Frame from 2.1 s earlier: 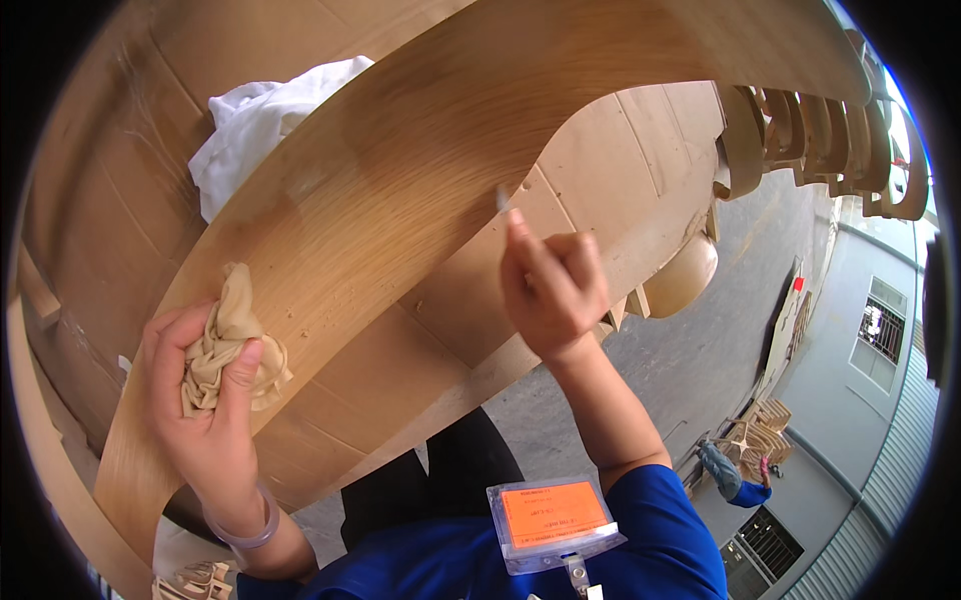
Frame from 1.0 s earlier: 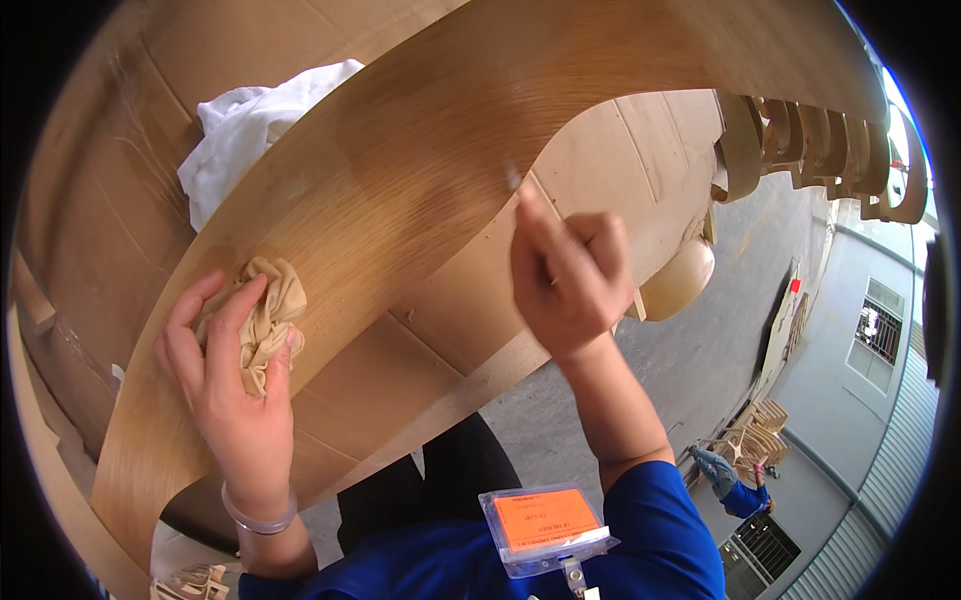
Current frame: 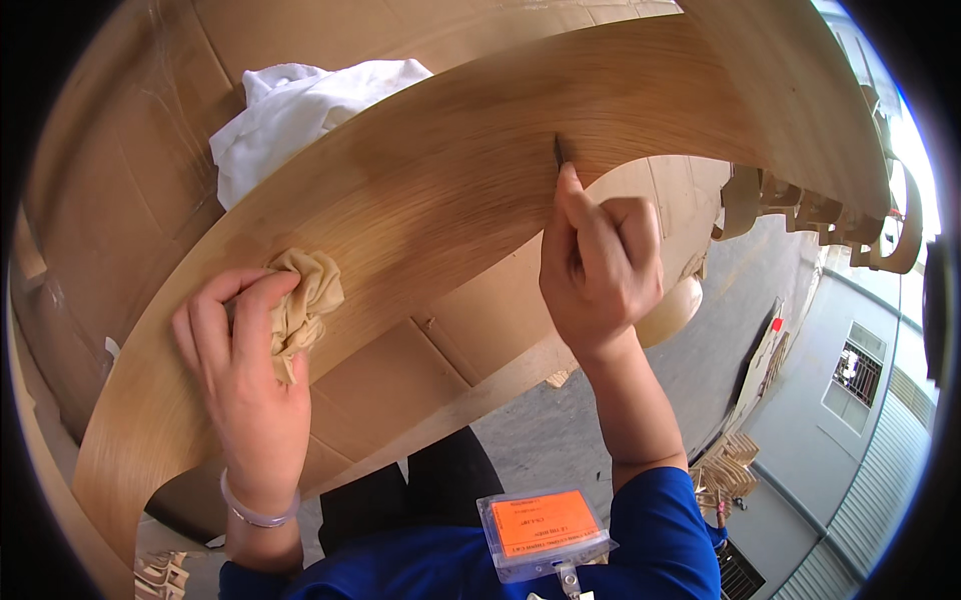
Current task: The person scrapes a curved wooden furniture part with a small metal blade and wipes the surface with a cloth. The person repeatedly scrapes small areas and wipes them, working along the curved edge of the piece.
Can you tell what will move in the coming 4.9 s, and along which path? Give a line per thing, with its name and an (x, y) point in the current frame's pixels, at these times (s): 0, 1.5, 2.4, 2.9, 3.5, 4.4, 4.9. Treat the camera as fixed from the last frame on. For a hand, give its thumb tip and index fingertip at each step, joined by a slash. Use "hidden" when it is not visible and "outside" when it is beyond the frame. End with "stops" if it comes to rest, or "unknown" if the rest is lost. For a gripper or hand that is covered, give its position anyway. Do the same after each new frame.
crumpled beige cloth: (303, 304) (315, 293) (626, 101) (404, 227) (413, 171) (652, 130) (615, 133)
small metal scraper blade: (560, 153) (451, 177) (625, 280) (623, 293) (629, 290) (646, 298) (642, 285)
left hand: (281, 349)/(283, 283) (297, 329)/(297, 272) (573, 121)/(583, 64) (370, 250)/(399, 183) (403, 180)/(405, 142) (615, 132)/(637, 114) (597, 134)/(604, 104)
right hand: (559, 196)/(563, 178) (481, 200)/(471, 166) (631, 271)/(626, 248) (627, 289)/(625, 272) (637, 284)/(635, 266) (654, 292)/(651, 275) (656, 276)/(652, 261)

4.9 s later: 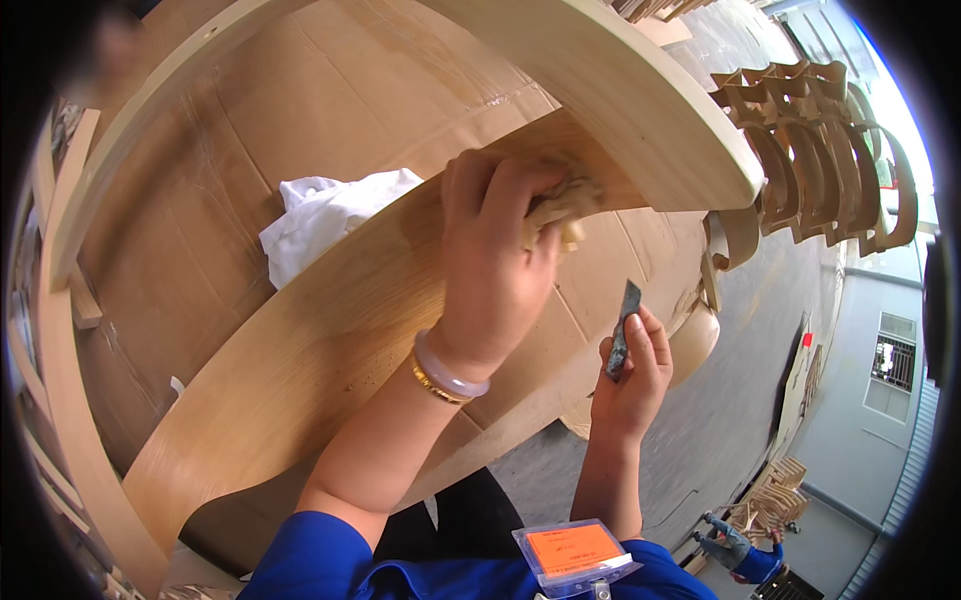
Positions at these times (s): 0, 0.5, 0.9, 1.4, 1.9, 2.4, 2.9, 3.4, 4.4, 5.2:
crumpled beige cloth: (562, 206) (618, 230) (627, 212) (319, 329) (300, 361) (299, 359) (318, 360) (456, 310) (395, 284) (483, 224)
small metal scraper blade: (623, 327) (639, 310) (654, 297) (650, 207) (612, 200) (621, 195) (651, 213) (555, 290) (629, 346) (625, 320)
left hand: (551, 208)/(546, 185) (596, 225)/(601, 190) (591, 215)/(596, 182) (321, 316)/(300, 289) (283, 345)/(264, 312) (288, 345)/(271, 315) (312, 349)/(293, 314) (459, 297)/(447, 268) (382, 316)/(405, 265) (454, 236)/(463, 173)
right hand: (634, 316)/(630, 304) (650, 302)/(646, 288) (650, 297)/(660, 284) (667, 248)/(649, 230) (643, 250)/(613, 218) (632, 244)/(630, 235) (664, 259)/(657, 247) (553, 298)/(551, 276) (629, 340)/(628, 334) (629, 318)/(627, 311)

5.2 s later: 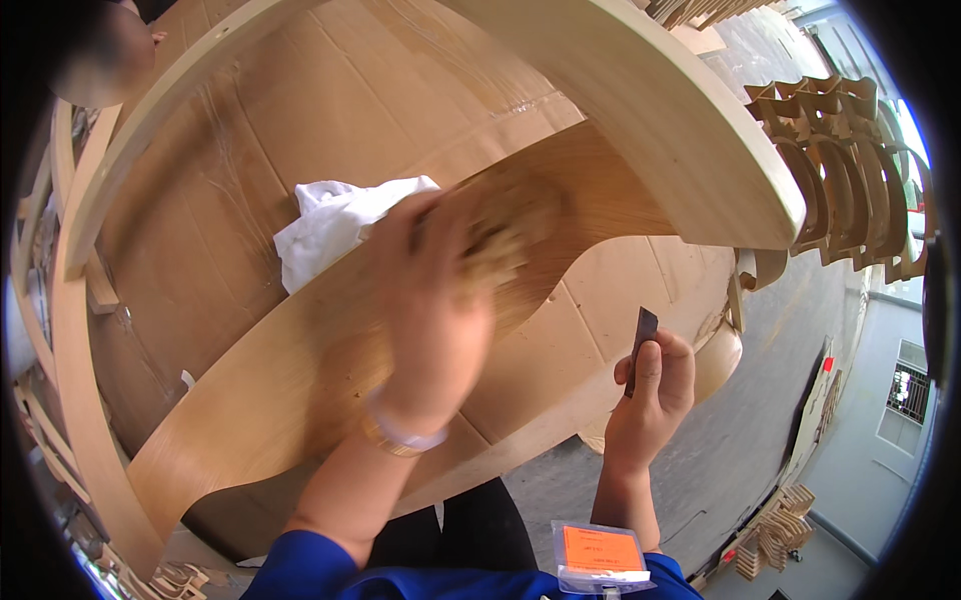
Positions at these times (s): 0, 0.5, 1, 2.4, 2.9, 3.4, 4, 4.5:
crumpled beige cloth: (499, 240) (324, 394) (347, 511) (398, 491) (405, 493) stops
small metal scraper blade: (641, 345) (566, 239) (548, 171) (569, 151) (515, 171) (556, 160) (542, 163) (588, 154)
left hand: (468, 250)/(478, 186) (329, 399)/(303, 350) (327, 505)/(369, 486) (386, 497)/(416, 469) (392, 498)/(417, 469) stops
right hand: (646, 344)/(644, 336) (579, 269)/(575, 241) (581, 213)/(566, 196) (574, 192)/(563, 197) (536, 201)/(525, 199) (570, 202)/(557, 190) (562, 209)/(548, 194) (597, 206)/(586, 187)

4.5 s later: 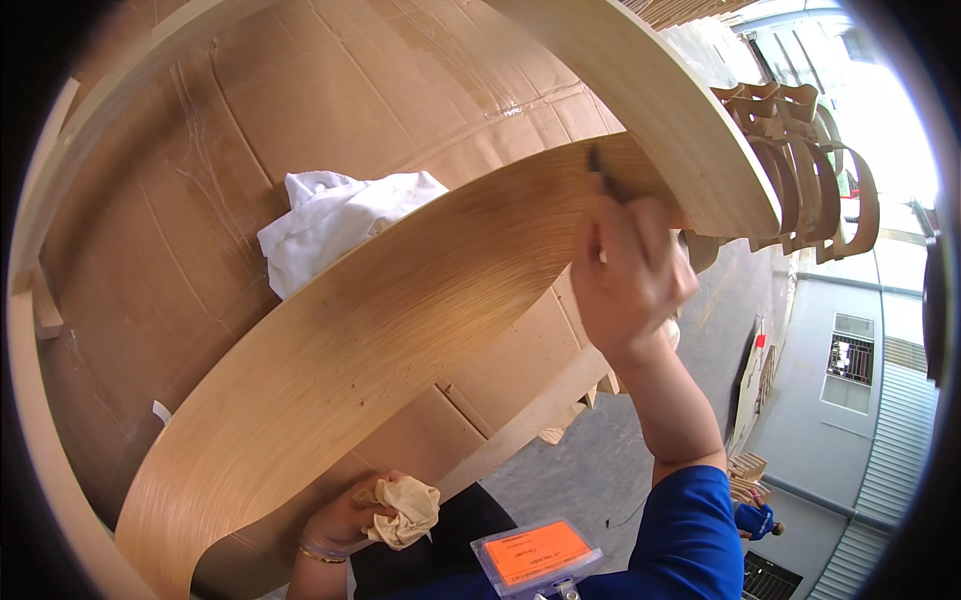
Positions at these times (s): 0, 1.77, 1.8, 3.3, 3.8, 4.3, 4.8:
crumpled beige cloth: (402, 510) (404, 536) (402, 542) (550, 200) (541, 224) (385, 406) (440, 473)
small metal scraper blade: (595, 160) (401, 558) (402, 570) (587, 399) (613, 345) (605, 257) (609, 177)
left hand: (393, 517)/(406, 483) (417, 568)/(421, 499) (423, 573)/(421, 506) (547, 200)/(553, 164) (533, 216)/(535, 174) (389, 416)/(363, 378) (430, 475)/(445, 445)
right hand: (597, 206)/(596, 190) (439, 563)/(434, 552) (439, 578)/(432, 569) (590, 380)/(583, 402) (617, 337)/(610, 341) (611, 285)/(617, 264) (612, 228)/(611, 201)

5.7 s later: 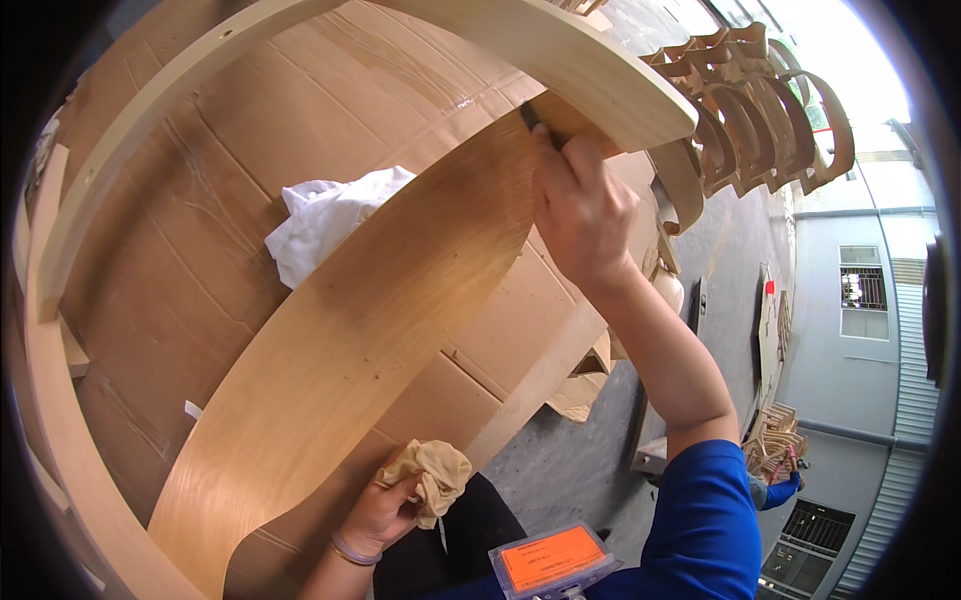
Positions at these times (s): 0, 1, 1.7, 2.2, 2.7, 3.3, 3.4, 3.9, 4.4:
crumpled beige cloth: (429, 477) (406, 491) (405, 491) (401, 493) (398, 494) (398, 491) (399, 489) (413, 477) (476, 298)
small metal scraper blade: (530, 117) (426, 190) (512, 166) (473, 233) (470, 251) (479, 224) (489, 185) (450, 242) (502, 302)
left hand: (416, 477)/(428, 444) (392, 497)/(400, 459) (391, 496)/(403, 460) unknown
right hand: (548, 166)/(540, 141) (460, 227)/(439, 204) (530, 210)/(519, 183) (502, 233)/(495, 221) (513, 268)/(498, 245) (500, 256)/(492, 235) (506, 233)/(493, 208) (469, 268)/(463, 243) (534, 320)/(523, 304)

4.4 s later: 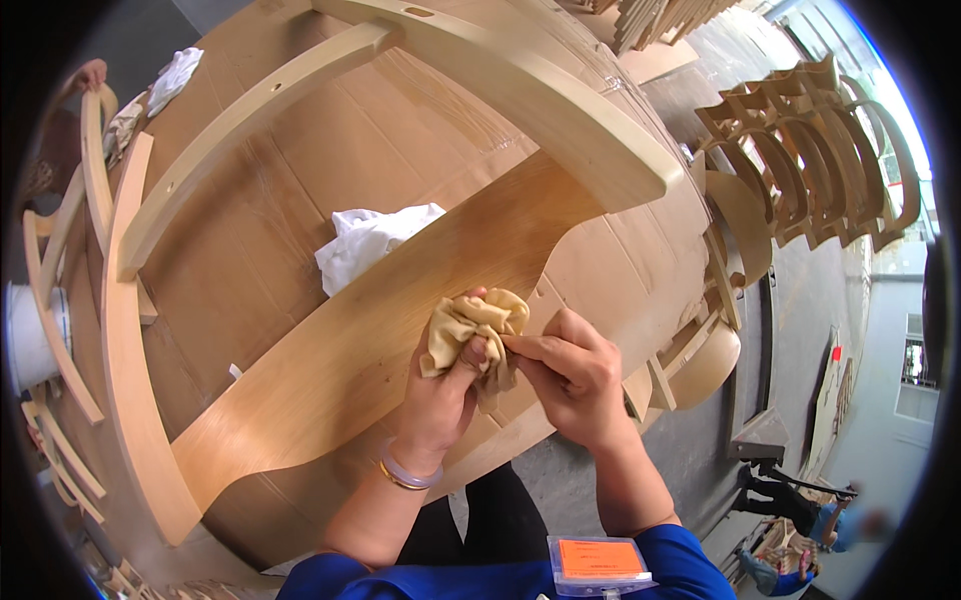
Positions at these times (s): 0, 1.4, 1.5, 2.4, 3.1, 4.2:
crumpled beige cloth: (475, 330) (385, 442) (415, 465) (409, 477) stops
small metal scraper blade: (497, 337) (493, 202) (454, 233) (432, 265) (499, 273) (498, 323)
left hand: (478, 335)/(477, 294) (369, 449)/(375, 417) (401, 475)/(415, 443) (397, 490)/(419, 463) (396, 486)/(418, 462) (397, 479)/(425, 458)
right hand: (526, 358)/(513, 343) (504, 250)/(492, 222) (482, 257)/(466, 237) (452, 286)/(436, 279) (512, 289)/(495, 265) (524, 341)/(514, 320)

